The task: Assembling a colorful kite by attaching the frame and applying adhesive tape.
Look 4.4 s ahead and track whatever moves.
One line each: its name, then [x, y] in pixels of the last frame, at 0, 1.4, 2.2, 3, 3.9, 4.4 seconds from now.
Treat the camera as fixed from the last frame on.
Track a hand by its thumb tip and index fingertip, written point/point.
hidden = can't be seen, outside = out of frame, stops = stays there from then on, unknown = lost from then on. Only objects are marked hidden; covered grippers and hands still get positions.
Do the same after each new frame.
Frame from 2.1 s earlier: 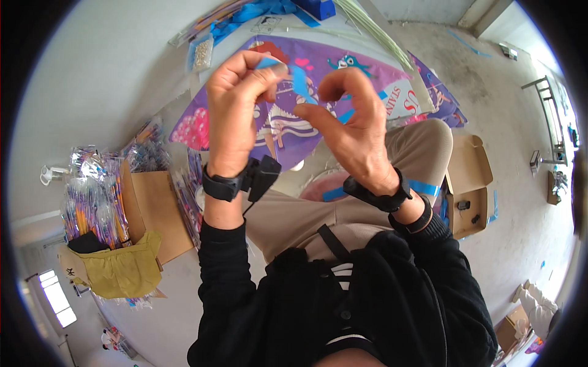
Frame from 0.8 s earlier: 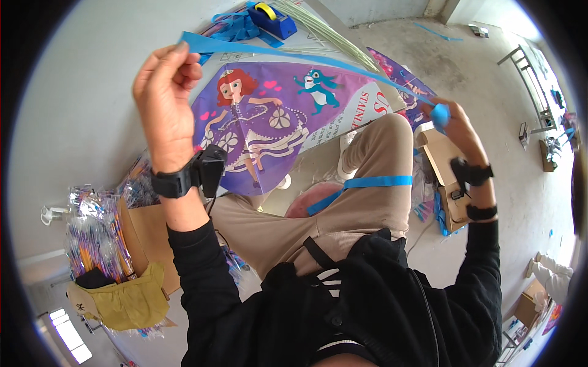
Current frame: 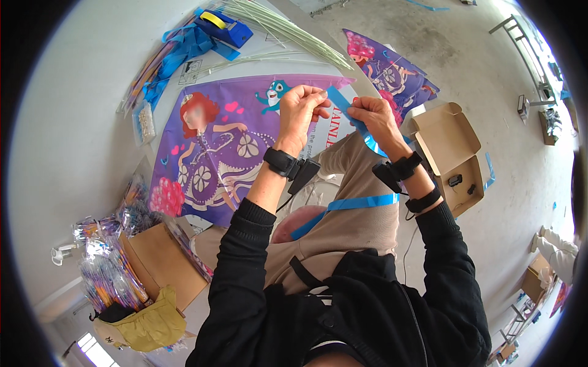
blue ribbon strip: [354, 117] [352, 125] [347, 97] [348, 98] [364, 109] [377, 121]
left hand: [323, 95]/[322, 96] [329, 103]/[328, 102] [331, 114]/[337, 102] [340, 113]/[347, 96] [346, 108]/[346, 95] [356, 109]/[351, 98]
right hand: [349, 109]/[348, 111] [357, 124]/[347, 134] [354, 102]/[356, 107] [354, 99]/[354, 109] [383, 116]/[388, 118] [306, 41]/[307, 41]

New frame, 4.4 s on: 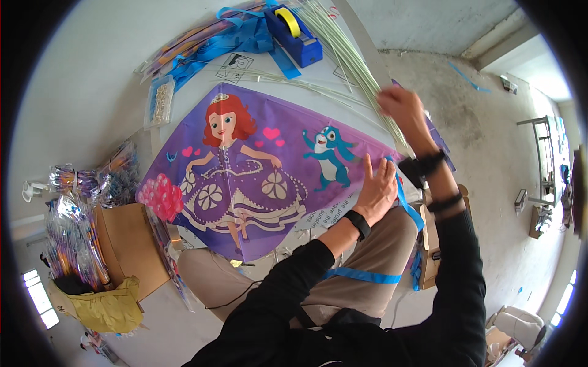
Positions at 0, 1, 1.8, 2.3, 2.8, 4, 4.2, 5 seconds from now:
blue ribbon strip: [406, 202] [400, 191] hidden hidden [403, 194] [399, 182] stops
right hand: [379, 99]/[378, 97] [315, 40]/[317, 42] [320, 50]/[321, 49] [325, 68]/[326, 67] [398, 144]/[399, 143] [385, 153]/[387, 152] [385, 152]/[388, 151] [389, 147]/[394, 141]

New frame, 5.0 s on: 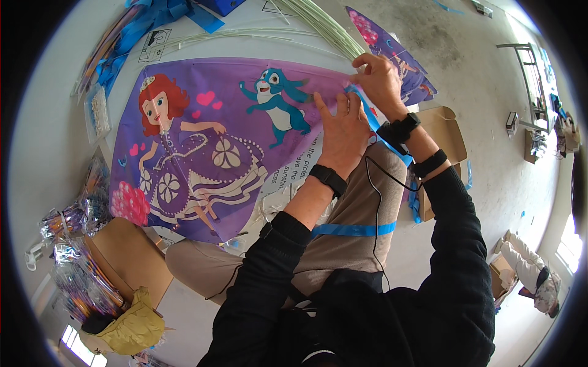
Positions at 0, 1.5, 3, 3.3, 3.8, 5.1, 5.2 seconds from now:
blue ribbon strip: [354, 229] [354, 229] [217, 286] [209, 284] [195, 337] [194, 336] [203, 332]
left hand: [357, 120]/[356, 100] [351, 120]/[355, 103] [207, 279]/[210, 273] [247, 305]/[262, 292] [169, 316]/[171, 312] [215, 319]/[201, 306] [197, 315]/[178, 300]
right hand: [352, 75]/[357, 68] [371, 93]/[377, 92] [230, 273]/[224, 274] [214, 275]/[212, 277] [207, 304]/[205, 292] [171, 298]/[166, 298] [187, 305]/[185, 304]

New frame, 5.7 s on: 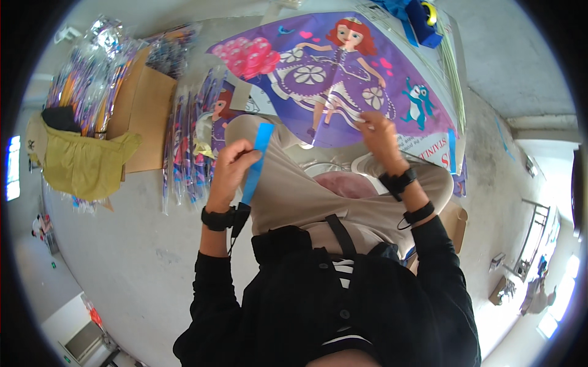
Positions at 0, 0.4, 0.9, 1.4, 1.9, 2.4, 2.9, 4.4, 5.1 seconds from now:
purple princess kite: [338, 78] [338, 78] [339, 79] [339, 81] [395, 113] [396, 101] stops
blue ribbon strip: [452, 151] [452, 151] [450, 147] [454, 154] [460, 175] hidden hidden hidden hidden
blue ribbon strip: [254, 168] [282, 140] [268, 142] [272, 125] [263, 127] [243, 103] [261, 92] [240, 119] [239, 117]
left hand: [256, 153]/[254, 158] [285, 137]/[281, 145] [271, 136]/[270, 139] [277, 120]/[274, 125] [272, 106]/[269, 111] [244, 102]/[240, 106] [256, 99]/[250, 102] [281, 112]/[269, 88] [279, 110]/[269, 87]
right hand: [355, 121]/[361, 116] [419, 139]/[426, 135] [446, 129]/[454, 123] [452, 123]/[454, 120] [499, 145]/[499, 140] [317, 88]/[317, 84] [279, 81]/[280, 78] [273, 79]/[277, 78] [273, 73]/[280, 73]

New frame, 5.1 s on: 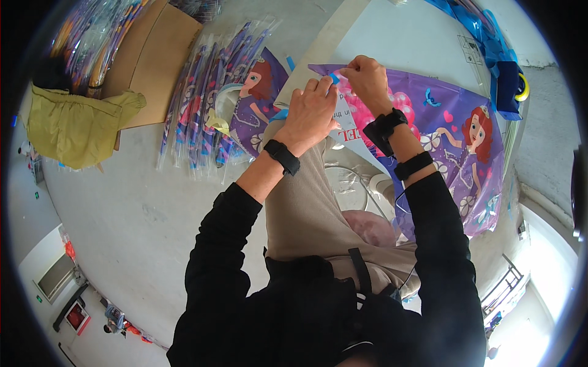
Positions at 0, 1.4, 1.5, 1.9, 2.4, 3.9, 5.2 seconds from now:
blue ribbon strip: [282, 114] [322, 84] [322, 84] [317, 82] [317, 81] [315, 84] [323, 82]
left hand: [334, 123]/[333, 91] [321, 124]/[328, 89] [318, 125]/[326, 89] [313, 128]/[321, 89] [312, 127]/[321, 89] [313, 127]/[321, 90] [323, 121]/[330, 89]
right hand: [341, 71]/[347, 73] [499, 116]/[501, 116] [510, 121]/[512, 119] [515, 108]/[512, 106] [512, 108]/[510, 109] [504, 114]/[506, 117] [430, 84]/[427, 80]

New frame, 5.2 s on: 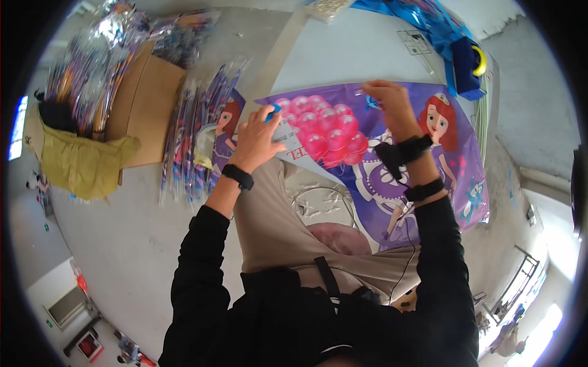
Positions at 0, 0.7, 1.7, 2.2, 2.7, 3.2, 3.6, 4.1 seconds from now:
blue ribbon strip: [273, 112] [246, 144] stops
right hand: [365, 88]/[363, 85] [285, 103]/[292, 100] [293, 100]/[295, 101] [292, 101]/[296, 99] [290, 101]/[297, 99] [288, 101]/[297, 97] [286, 103]/[291, 100] [290, 107]/[301, 101]

